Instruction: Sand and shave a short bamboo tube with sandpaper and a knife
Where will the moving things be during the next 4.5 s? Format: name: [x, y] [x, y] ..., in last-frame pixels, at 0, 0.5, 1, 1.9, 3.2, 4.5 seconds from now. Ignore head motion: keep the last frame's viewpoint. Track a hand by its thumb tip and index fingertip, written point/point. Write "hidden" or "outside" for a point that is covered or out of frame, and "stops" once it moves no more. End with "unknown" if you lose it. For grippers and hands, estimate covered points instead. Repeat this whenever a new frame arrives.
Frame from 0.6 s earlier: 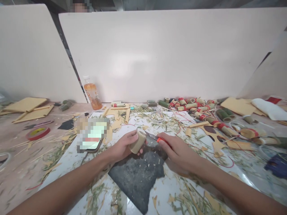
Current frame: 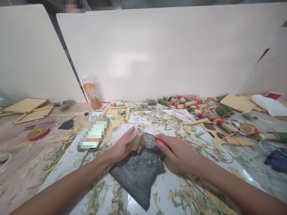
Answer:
short bamboo tube: [137, 139] [138, 138] [138, 140] [138, 149] [139, 145] [139, 143]
orange and black utility knife: [159, 142] [158, 150] [156, 155] [158, 157] [159, 151] [159, 151]
left hand: [139, 132]/[142, 136] [146, 147]/[145, 138] [154, 156]/[145, 143] [152, 169]/[138, 156] [152, 152]/[137, 152] [153, 150]/[138, 149]
right hand: [157, 143]/[157, 148] [154, 150]/[154, 153] [152, 157]/[151, 156] [156, 159]/[154, 157] [158, 152]/[156, 151] [156, 152]/[158, 155]

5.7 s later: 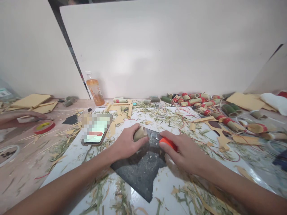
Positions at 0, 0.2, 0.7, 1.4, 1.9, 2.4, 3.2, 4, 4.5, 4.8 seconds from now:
short bamboo tube: [140, 134] [141, 135] [142, 136] [141, 136] [141, 136] [141, 135] [148, 140] [149, 142] [149, 142] [145, 139]
orange and black utility knife: [164, 142] [162, 145] [161, 147] [162, 145] [161, 146] [162, 143] [164, 140] [165, 140] [166, 140] [166, 133]
left hand: [148, 137]/[140, 137] [149, 140]/[144, 138] [156, 146]/[147, 140] [155, 142]/[144, 141] [154, 144]/[144, 141] [153, 138]/[142, 141] [153, 146]/[152, 139] [151, 148]/[154, 142] [152, 149]/[156, 143] [150, 150]/[151, 131]
right hand: [161, 142]/[161, 143] [159, 146]/[160, 149] [159, 148]/[162, 151] [159, 146]/[160, 145] [159, 147]/[162, 150] [161, 143]/[161, 142] [163, 139]/[170, 151] [164, 139]/[170, 150] [163, 139]/[171, 150] [163, 137]/[168, 142]

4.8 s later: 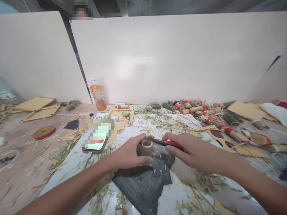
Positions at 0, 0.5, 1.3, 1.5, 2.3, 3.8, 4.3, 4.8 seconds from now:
orange and black utility knife: [169, 143] [170, 136] [168, 156] [169, 156] [172, 159] stops
large black sandpaper sheet: [145, 179] [145, 179] [149, 177] [151, 176] [153, 171] stops
left hand: [153, 160]/[154, 139] [148, 155]/[150, 136] [147, 148]/[145, 151] [147, 149]/[146, 151] stops
right hand: [166, 147]/[172, 152] [170, 141]/[166, 140] [173, 162]/[155, 145] [174, 162]/[155, 146] [180, 171]/[158, 152] stops

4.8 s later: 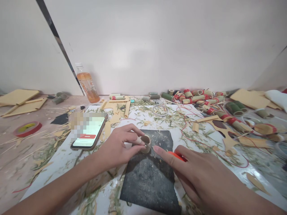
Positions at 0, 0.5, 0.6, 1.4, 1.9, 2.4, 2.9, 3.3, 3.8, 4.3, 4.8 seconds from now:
orange and black utility knife: [174, 156] [173, 156] [174, 156] [176, 155] [172, 155] [183, 132] [171, 145] [162, 146] [165, 152] [173, 154] [167, 148]
large black sandpaper sheet: [150, 172] [150, 172] [150, 172] [150, 172] [150, 172] [149, 172] [144, 175] stops
right hand: [182, 168]/[156, 149] [181, 168]/[155, 149] [182, 168]/[155, 149] [180, 170]/[155, 148] [184, 171]/[156, 148] [181, 140]/[166, 126] [169, 147]/[162, 148] [168, 151]/[151, 140] [171, 161]/[152, 142] [174, 167]/[151, 145] [169, 155]/[158, 142]

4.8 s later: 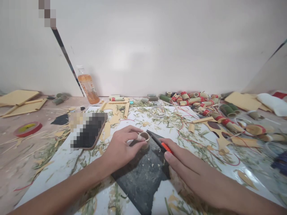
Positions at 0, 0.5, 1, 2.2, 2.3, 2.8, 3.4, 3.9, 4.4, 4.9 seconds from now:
short bamboo tube: [144, 140] [144, 139] [144, 140] [144, 139] [145, 139] [144, 138] [145, 139] [148, 144] [147, 144] [149, 146]
orange and black utility knife: [164, 146] [162, 150] [162, 152] [162, 149] [163, 147] [162, 147] [180, 141] [165, 143] [166, 141] [167, 140]
left hand: [145, 141]/[146, 143] [145, 142]/[147, 144] [145, 141]/[147, 143] [144, 140]/[146, 143] [144, 140]/[146, 143] [143, 141]/[143, 144] [144, 140]/[144, 142] [148, 145]/[149, 146] [147, 143]/[148, 144] [148, 146]/[149, 149]
right hand: [166, 152]/[155, 141] [163, 153]/[161, 159] [164, 152]/[159, 155] [162, 147]/[165, 159] [162, 146]/[166, 158] [162, 148]/[163, 157] [168, 133]/[172, 146] [154, 146]/[155, 149] [156, 143]/[156, 147] [156, 142]/[155, 136]

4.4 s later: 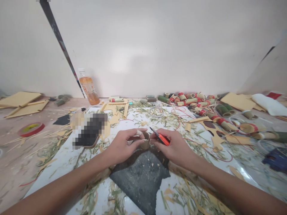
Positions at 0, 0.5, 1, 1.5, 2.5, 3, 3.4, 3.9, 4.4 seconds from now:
short bamboo tube: [145, 141] [146, 143] [144, 142] [145, 139] [139, 136] [138, 135] [136, 131] [135, 131] [134, 135]
orange and black utility knife: [162, 139] [163, 137] [167, 132] [164, 136] [164, 140] [163, 141] [162, 141] [163, 142] [162, 147]
left hand: [144, 140]/[146, 141] [145, 143]/[146, 146] [145, 147]/[145, 130] [147, 141]/[147, 129] [144, 143]/[147, 130] [144, 142]/[147, 129] [144, 137]/[144, 124] [140, 132]/[141, 124] [141, 142]/[142, 135]
right hand: [153, 140]/[153, 144] [153, 139]/[152, 134] [159, 133]/[165, 139] [158, 137]/[158, 137] [162, 144]/[157, 143] [159, 145]/[156, 146] [158, 145]/[155, 145] [159, 145]/[157, 147] [158, 150]/[155, 147]

